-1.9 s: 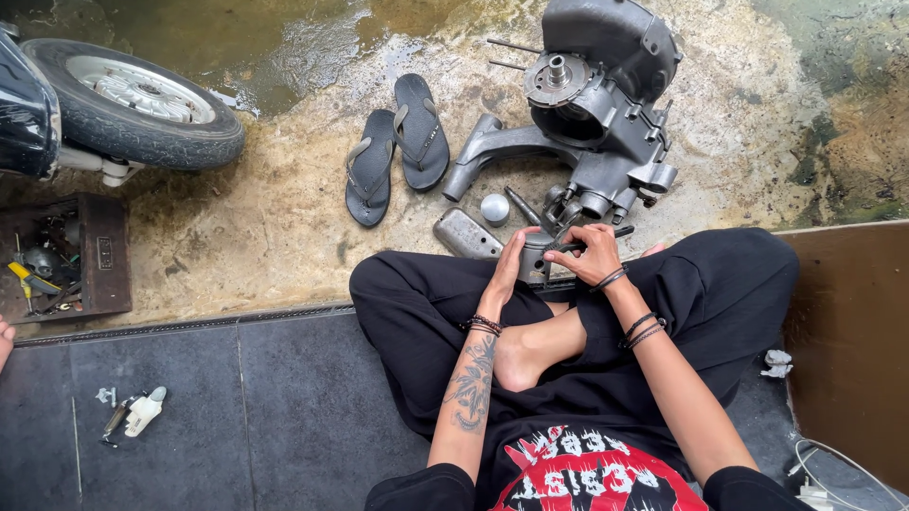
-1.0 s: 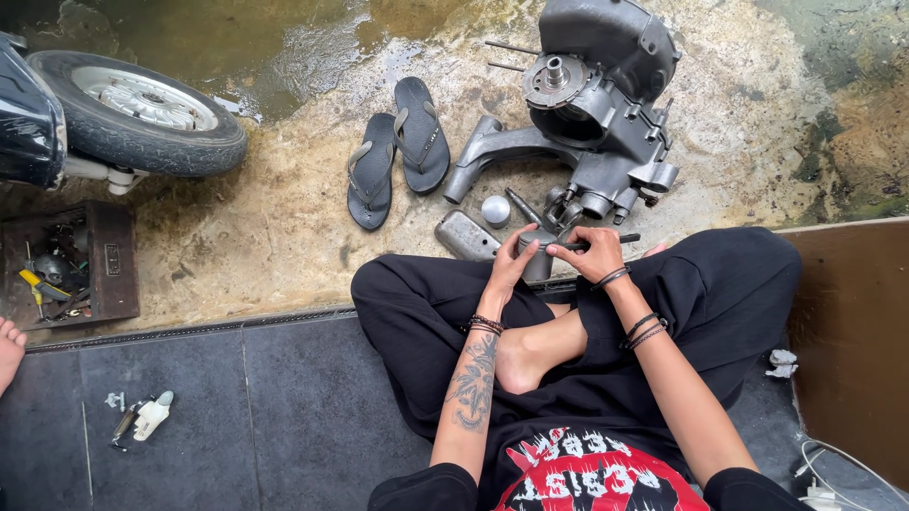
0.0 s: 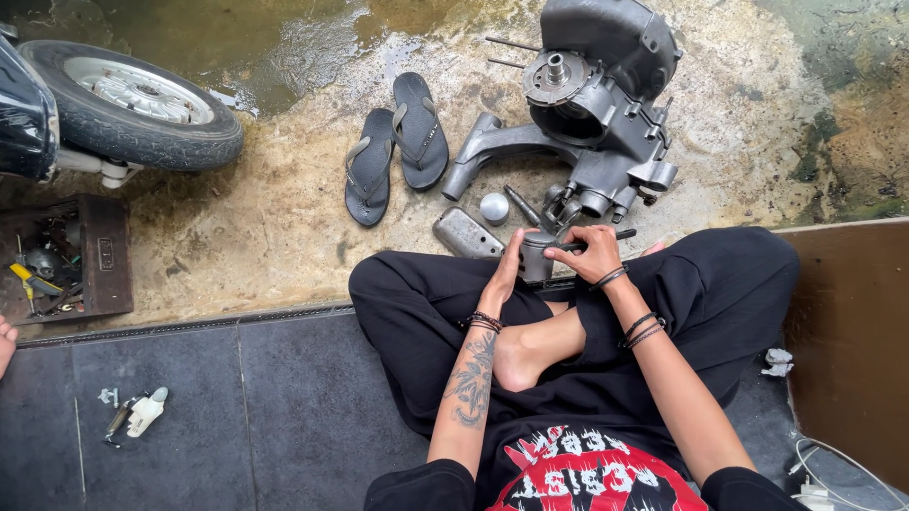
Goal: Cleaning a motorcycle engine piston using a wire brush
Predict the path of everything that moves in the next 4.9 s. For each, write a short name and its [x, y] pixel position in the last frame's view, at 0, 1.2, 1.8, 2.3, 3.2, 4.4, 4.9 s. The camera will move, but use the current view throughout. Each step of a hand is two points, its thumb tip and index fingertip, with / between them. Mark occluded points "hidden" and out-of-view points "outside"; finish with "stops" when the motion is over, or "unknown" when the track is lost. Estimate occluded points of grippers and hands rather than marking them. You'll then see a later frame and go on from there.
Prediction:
left hand: [522, 228]/[541, 225] [528, 232]/[534, 222] [525, 227]/[536, 221] [543, 241]/[533, 233] [536, 231]/[535, 223] [520, 224]/[539, 230] [522, 228]/[533, 229]

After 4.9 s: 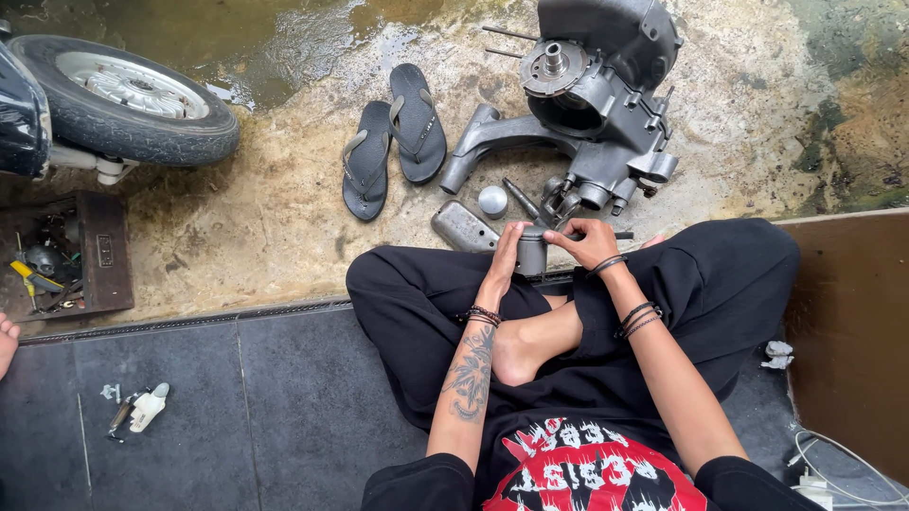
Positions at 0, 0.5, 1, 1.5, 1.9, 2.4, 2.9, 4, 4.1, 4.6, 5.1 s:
silver engine piston: [531, 253] [532, 248] [533, 252] [533, 249] [528, 247] [529, 250] [535, 254] [532, 248] [529, 249] [543, 262] [527, 295]
black-handled wire brush: [584, 236] [586, 234] [581, 235] [583, 235] [588, 234] [587, 234] [587, 236] [593, 234] [594, 240] [600, 323] [707, 301]
left hand: [520, 221]/[532, 222] [531, 220]/[537, 224] [521, 221]/[533, 222] [527, 224]/[529, 217] [537, 229]/[538, 221] [517, 217]/[533, 219] [528, 221]/[536, 221] [522, 226]/[536, 218] [518, 230]/[531, 219] [515, 269]/[536, 203] [488, 277]/[536, 229]
right hand: [542, 235]/[560, 241] [545, 235]/[562, 239] [541, 240]/[558, 241] [544, 243]/[561, 242] [547, 234]/[566, 240] [545, 234]/[564, 239] [542, 244]/[563, 243] [554, 224]/[568, 227] [564, 225]/[569, 226] [601, 298]/[610, 283] [687, 320]/[693, 269]

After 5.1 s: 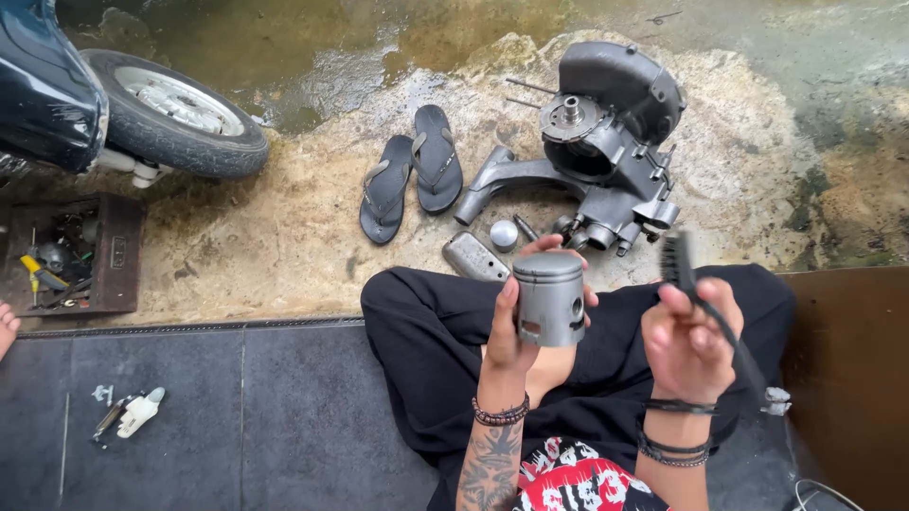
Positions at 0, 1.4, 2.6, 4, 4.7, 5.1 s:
silver engine piston: [548, 299] [564, 329] [548, 313] [573, 324] [570, 317] [567, 314]
black-handled wire brush: [713, 315] [723, 330] [691, 349] [724, 338] [701, 349] [703, 346]
left hand: [515, 279]/[558, 242] [541, 321]/[583, 271] [529, 343]/[551, 256] [534, 293]/[580, 263] [536, 303]/[582, 267] [536, 294]/[563, 261]
right hand: [694, 332]/[701, 286] [667, 332]/[667, 326] [613, 368]/[620, 363] [655, 343]/[658, 337] [611, 368]/[620, 365] [618, 347]/[627, 349]

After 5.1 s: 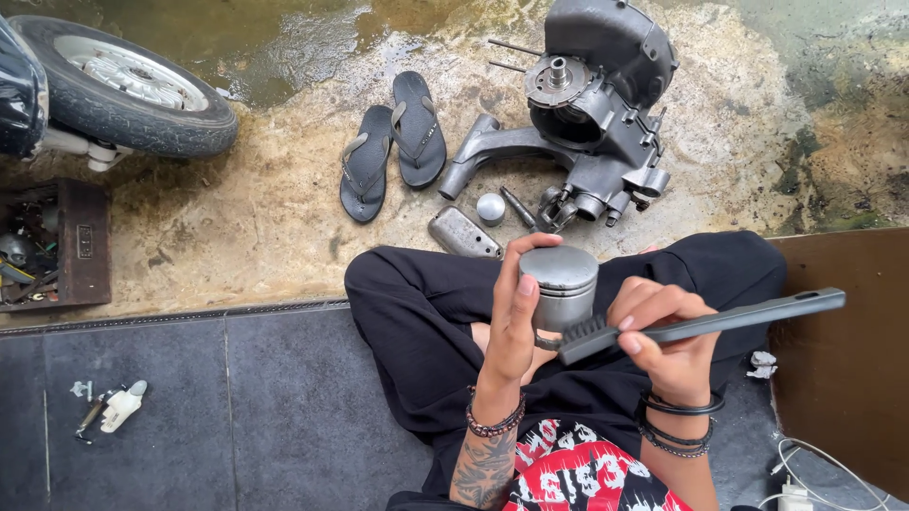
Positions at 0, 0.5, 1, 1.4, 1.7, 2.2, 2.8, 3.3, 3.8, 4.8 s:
silver engine piston: [560, 297] [551, 311] [566, 286] [578, 297] [573, 295] [561, 287] [574, 307] [572, 304] [574, 310] [565, 309]
black-handled wire brush: [702, 325] [775, 361] [721, 311] [700, 343] [696, 345] [726, 330] [762, 321] [716, 339] [717, 335] [698, 336]
left hand: [526, 278]/[554, 240] [531, 310]/[567, 247] [514, 257]/[563, 228] [561, 290]/[580, 236] [551, 290]/[568, 237] [523, 281]/[545, 231] [553, 308]/[571, 242] [539, 285]/[566, 247] [540, 289]/[571, 255] [530, 301]/[561, 252]
right hand: [613, 329]/[622, 331] [742, 381]/[739, 343] [698, 338]/[692, 275] [685, 343]/[657, 341] [667, 341]/[647, 342] [705, 357]/[714, 319] [776, 340]/[745, 307] [685, 344]/[653, 351] [693, 340]/[658, 346] [673, 346]/[637, 348]

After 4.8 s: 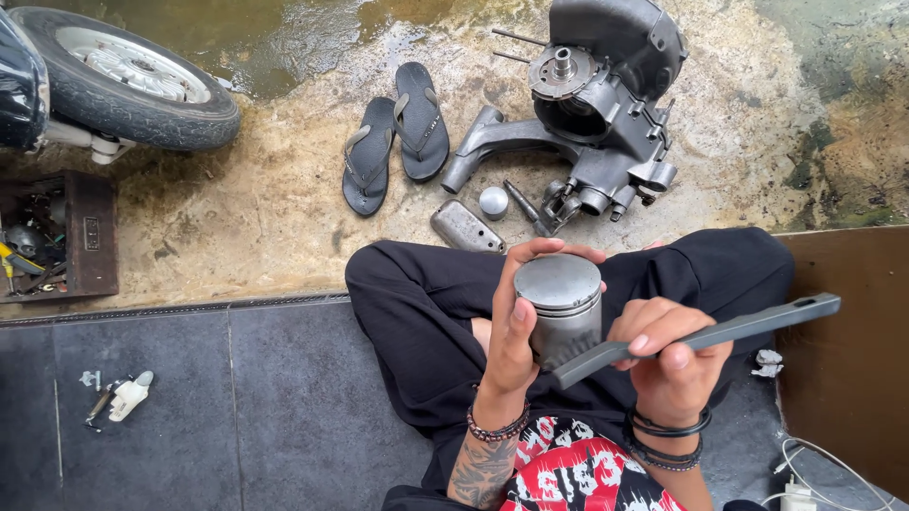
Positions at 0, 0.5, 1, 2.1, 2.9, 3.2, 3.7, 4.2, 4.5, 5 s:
silver engine piston: [561, 309] [557, 315] [550, 317] [586, 326] [586, 311] [584, 329] [579, 349] [586, 344] [577, 357] [573, 360]
black-handled wire brush: [697, 339] [724, 326] [707, 337] [726, 333] [737, 361] [763, 347] [771, 344] [765, 355] [772, 349] [769, 348]
left hand: [525, 302]/[559, 251] [514, 303]/[558, 257] [497, 289]/[557, 262] [563, 311]/[598, 259] [531, 308]/[582, 247] [554, 307]/[596, 259] [558, 332]/[611, 262] [594, 353]/[576, 227] [565, 357]/[587, 236] [561, 368]/[586, 235]
right hand: [671, 349]/[635, 350] [700, 332]/[665, 333] [685, 346]/[645, 348] [714, 340]/[676, 341] [692, 353]/[659, 342] [747, 341]/[709, 337] [755, 340]/[717, 342] [742, 354]/[704, 351] [756, 344]/[717, 344] [752, 344]/[715, 348]

